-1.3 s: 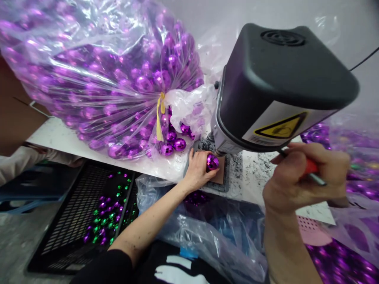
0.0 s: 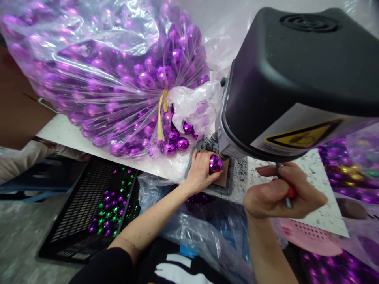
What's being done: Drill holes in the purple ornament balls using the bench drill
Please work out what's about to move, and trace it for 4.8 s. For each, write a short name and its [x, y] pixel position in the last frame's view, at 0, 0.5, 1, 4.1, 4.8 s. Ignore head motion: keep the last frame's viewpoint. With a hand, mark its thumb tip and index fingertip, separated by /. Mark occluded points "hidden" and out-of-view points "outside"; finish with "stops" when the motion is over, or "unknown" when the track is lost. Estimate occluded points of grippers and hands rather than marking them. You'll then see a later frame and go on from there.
drill feed lever with red grip: [288, 191] [353, 158] [358, 108] [354, 165] [293, 192]
purple ornament ball: [215, 164] [215, 164] [199, 205] hidden hidden
purple ornament ball: [183, 144] [183, 144] [183, 144] [216, 164] [215, 164]
left hand: [219, 170]/[217, 157] [220, 169]/[217, 156] [207, 205]/[205, 180] [221, 169]/[216, 158] [220, 169]/[215, 157]
right hand: [270, 178]/[273, 171] [339, 142]/[303, 140] [364, 76]/[329, 123] [325, 145]/[304, 148] [272, 178]/[281, 169]

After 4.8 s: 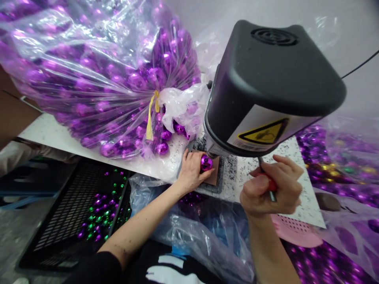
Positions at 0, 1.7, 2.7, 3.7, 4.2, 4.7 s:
drill feed lever with red grip: [271, 185] hidden [321, 107] [328, 111] [331, 113] [327, 108]
purple ornament ball: [163, 149] [156, 145] [181, 164] [206, 162] stops
left hand: [211, 168]/[207, 157] [167, 151]/[169, 142] [179, 156]/[185, 161] [210, 168]/[209, 155] stops

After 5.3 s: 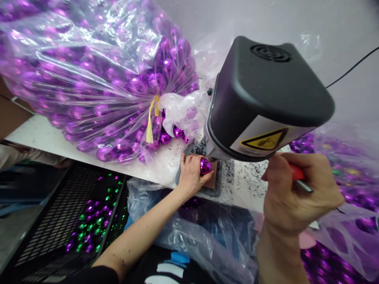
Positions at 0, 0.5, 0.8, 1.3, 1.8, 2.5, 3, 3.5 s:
drill feed lever with red grip: [296, 174] [278, 185] [280, 185] [288, 184] [283, 185] [276, 188] [268, 190] [260, 189]
right hand: [271, 159]/[271, 163] [256, 172]/[256, 165] [258, 171]/[257, 166] [269, 167]/[261, 164] [265, 169]/[260, 164] [260, 173]/[257, 164] [252, 175]/[253, 167] [243, 175]/[246, 169]

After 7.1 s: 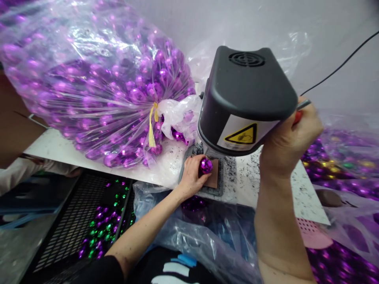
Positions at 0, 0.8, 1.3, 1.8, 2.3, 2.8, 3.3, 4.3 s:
drill feed lever with red grip: hidden hidden [276, 177] [266, 184] [260, 185] [269, 172] [296, 117] [296, 117]
purple ornament ball: [205, 166] [206, 165] [206, 166] [206, 166] [206, 167] [206, 167] [192, 205] hidden
left hand: [208, 172]/[207, 159] [213, 170]/[205, 160] [210, 169]/[205, 160] [209, 169]/[205, 161] [210, 170]/[205, 161] [211, 169]/[206, 161] [204, 226]/[197, 191] [171, 148]/[170, 141]

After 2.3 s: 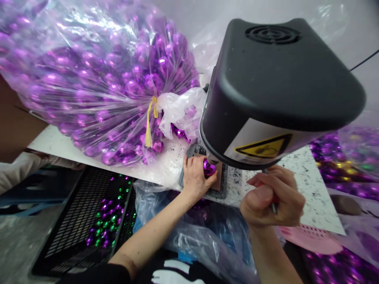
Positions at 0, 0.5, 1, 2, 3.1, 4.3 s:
drill feed lever with red grip: [272, 197] [285, 184] [330, 118] [331, 117] hidden [335, 116]
purple ornament ball: [209, 166] [209, 167] [193, 207] hidden hidden hidden
purple ornament ball: hidden hidden hidden hidden [187, 164] [207, 165]
left hand: [213, 170]/[207, 160] [214, 169]/[209, 161] [205, 229]/[199, 192] [172, 146]/[171, 139] [181, 160]/[188, 158] [213, 172]/[209, 159]
right hand: [255, 185]/[254, 177] [278, 172]/[270, 161] [321, 88]/[311, 129] [318, 90]/[311, 129] [325, 89]/[298, 116] [332, 85]/[294, 115]

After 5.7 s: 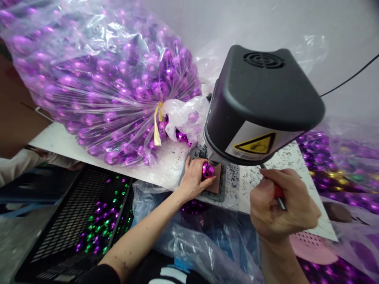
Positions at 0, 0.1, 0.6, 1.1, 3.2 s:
drill feed lever with red grip: [278, 192] [274, 192] [269, 193] [266, 191] [308, 130]
left hand: [213, 175]/[209, 162] [213, 176]/[209, 162] [213, 175]/[208, 163] [213, 176]/[209, 164] [93, 157]/[81, 154]
right hand: [258, 183]/[258, 171] [256, 181]/[254, 169] [249, 177]/[253, 174] [250, 180]/[251, 179] [290, 101]/[290, 125]

